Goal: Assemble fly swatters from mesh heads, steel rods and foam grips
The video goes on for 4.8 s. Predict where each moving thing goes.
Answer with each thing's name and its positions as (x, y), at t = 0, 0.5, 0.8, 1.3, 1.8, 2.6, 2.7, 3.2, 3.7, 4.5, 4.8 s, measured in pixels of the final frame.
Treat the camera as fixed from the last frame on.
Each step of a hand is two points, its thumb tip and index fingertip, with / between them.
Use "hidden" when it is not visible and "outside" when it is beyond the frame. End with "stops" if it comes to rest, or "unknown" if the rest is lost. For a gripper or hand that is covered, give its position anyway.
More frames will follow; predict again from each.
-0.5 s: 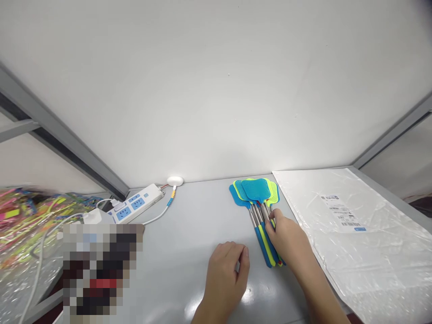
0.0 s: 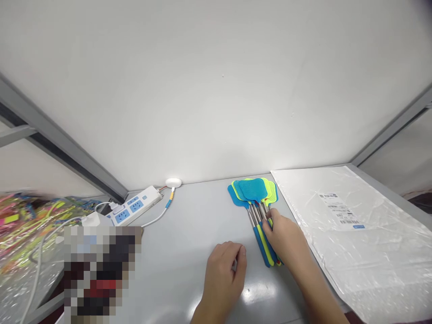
blue fly swatter: (262, 216) (262, 216) (262, 217) (262, 217) (258, 216) (260, 239) (255, 238) (208, 209) (216, 203) (218, 199) (219, 196)
bunch of blue and green fly swatters: (259, 216) (259, 216) (259, 216) (259, 216) (257, 217) (258, 244) (253, 242) (209, 214) (216, 209) (218, 204) (219, 203)
left hand: (241, 250)/(244, 262) (241, 250)/(245, 261) (243, 251)/(246, 262) (246, 242)/(241, 226) (266, 215)/(256, 215) (257, 269)/(248, 235) (245, 268)/(239, 239) (196, 228)/(193, 210) (206, 217)/(202, 205) (203, 208)/(208, 200) (224, 241)/(229, 239)
right hand: (268, 219)/(268, 220) (265, 220)/(267, 222) (271, 215)/(274, 215) (270, 227)/(273, 215) (267, 236)/(264, 226) (260, 259)/(249, 232) (253, 258)/(248, 236) (201, 226)/(207, 213) (207, 218)/(211, 209) (214, 272)/(208, 247) (238, 291)/(214, 256)

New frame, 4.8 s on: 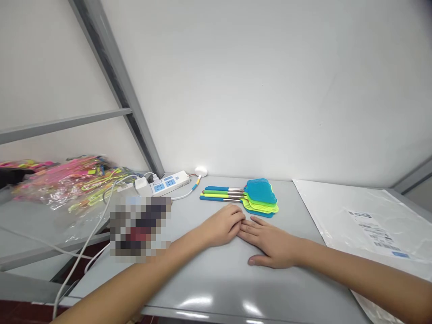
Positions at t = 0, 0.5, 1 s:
left hand: (241, 223)/(246, 224) (238, 222)/(247, 211) (236, 224)/(243, 216)
right hand: (250, 269)/(231, 232) (252, 248)/(240, 219) (259, 230)/(251, 229)

